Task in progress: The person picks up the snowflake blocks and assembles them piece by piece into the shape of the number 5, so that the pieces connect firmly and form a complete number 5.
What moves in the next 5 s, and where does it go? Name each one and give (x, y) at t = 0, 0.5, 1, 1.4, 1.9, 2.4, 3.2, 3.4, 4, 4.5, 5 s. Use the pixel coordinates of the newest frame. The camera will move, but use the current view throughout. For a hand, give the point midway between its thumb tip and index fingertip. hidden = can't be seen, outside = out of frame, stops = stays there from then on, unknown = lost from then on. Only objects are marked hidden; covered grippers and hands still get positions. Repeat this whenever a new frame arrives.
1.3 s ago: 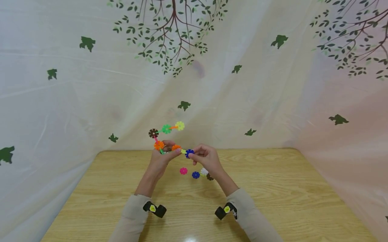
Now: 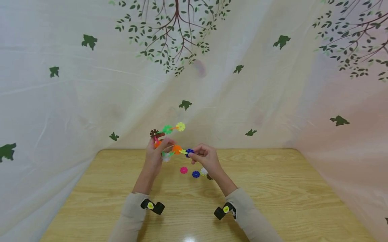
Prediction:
multicolored snowflake block chain: (158, 144) (165, 156) (171, 176) (171, 183) stops
brown snowflake block: (209, 177) (209, 177) (209, 177) (209, 177) (209, 177) (209, 177) (209, 177) (209, 177) (211, 176) (211, 171) (200, 157)
left hand: (168, 136) (167, 149) (167, 172) (167, 173) (174, 151) (195, 165) (194, 164) (194, 164) (193, 164) (192, 163) (190, 161)
right hand: (191, 154) (195, 156) (196, 167) (195, 168) (193, 166) (194, 163) (213, 171) (212, 175) (211, 176) (212, 170) (200, 156)

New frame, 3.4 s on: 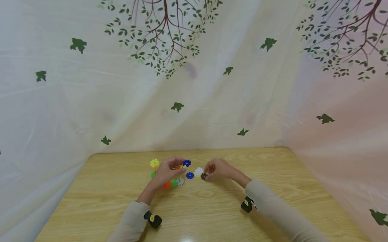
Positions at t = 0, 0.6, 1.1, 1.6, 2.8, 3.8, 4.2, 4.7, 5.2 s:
multicolored snowflake block chain: (167, 185) (167, 185) (167, 185) (166, 184) (166, 188) (164, 191) stops
brown snowflake block: (204, 176) (204, 176) (204, 172) (193, 158) (189, 159) (189, 161) (189, 161) (188, 161) (186, 160)
right hand: (206, 176) (205, 177) (205, 171) (193, 158) (189, 159) stops

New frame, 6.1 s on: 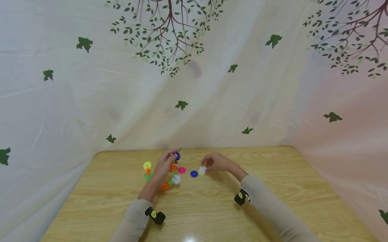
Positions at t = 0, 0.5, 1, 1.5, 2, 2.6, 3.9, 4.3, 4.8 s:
brown snowflake block: (179, 151) (178, 151) (178, 151) (181, 152) (183, 154) (186, 156) (184, 159) (185, 159) (187, 160)
pinkish white snowflake block: (202, 169) (203, 169) (203, 167) (199, 155) (193, 149) (191, 152) (189, 156) (190, 155) (192, 156)
left hand: (178, 152) (178, 150) (178, 151) (181, 153) (184, 154) (186, 156) (183, 159) (183, 158) (186, 162)
right hand: (204, 168) (203, 170) (203, 167) (199, 155) (193, 148) (191, 152) (189, 157) (190, 155) (187, 160)

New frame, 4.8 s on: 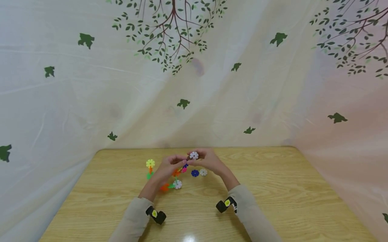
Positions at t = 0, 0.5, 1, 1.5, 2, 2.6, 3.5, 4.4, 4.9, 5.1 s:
brown snowflake block: (189, 159) (189, 161) (190, 161) (191, 160) (190, 160) (194, 157) (190, 158) (184, 159) (181, 158) (180, 158)
pinkish white snowflake block: (194, 155) (195, 157) (195, 158) (196, 157) (195, 157) (199, 155) (196, 158) (190, 157) (187, 157) (186, 156)
right hand: (189, 159) (188, 162) (188, 162) (189, 162) (189, 161) (192, 159) (189, 159) (195, 156) (204, 170) (204, 172)

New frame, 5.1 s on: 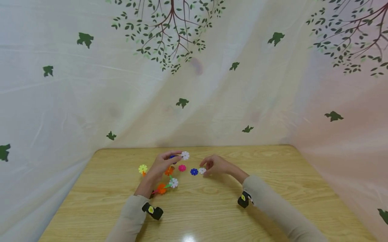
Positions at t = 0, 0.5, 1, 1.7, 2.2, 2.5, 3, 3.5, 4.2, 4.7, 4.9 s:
multicolored snowflake block chain: (161, 188) (161, 190) (174, 192) (173, 195) (173, 196) (173, 197) stops
pinkish white snowflake block: (185, 155) (182, 154) (178, 151) (177, 153) (175, 154) (177, 155) stops
white snowflake block: (202, 171) (203, 171) (203, 170) (193, 156) (186, 155) (186, 155) (185, 156) stops
right hand: (203, 171) (203, 171) (204, 169) (193, 155) (187, 155) (186, 155) (185, 156) (185, 158) (188, 158) (202, 166) (202, 168)

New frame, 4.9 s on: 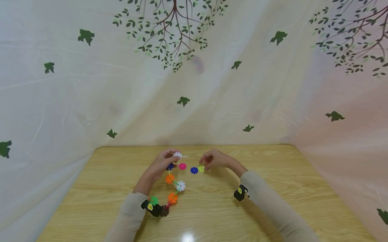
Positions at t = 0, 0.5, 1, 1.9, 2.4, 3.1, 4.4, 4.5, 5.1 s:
yellow snowflake block: (201, 169) (201, 169) (205, 168) (194, 153) (190, 150) (188, 152) (187, 155) stops
right hand: (203, 167) (202, 169) (205, 170) (195, 152) (191, 149) (189, 150) (189, 153) stops

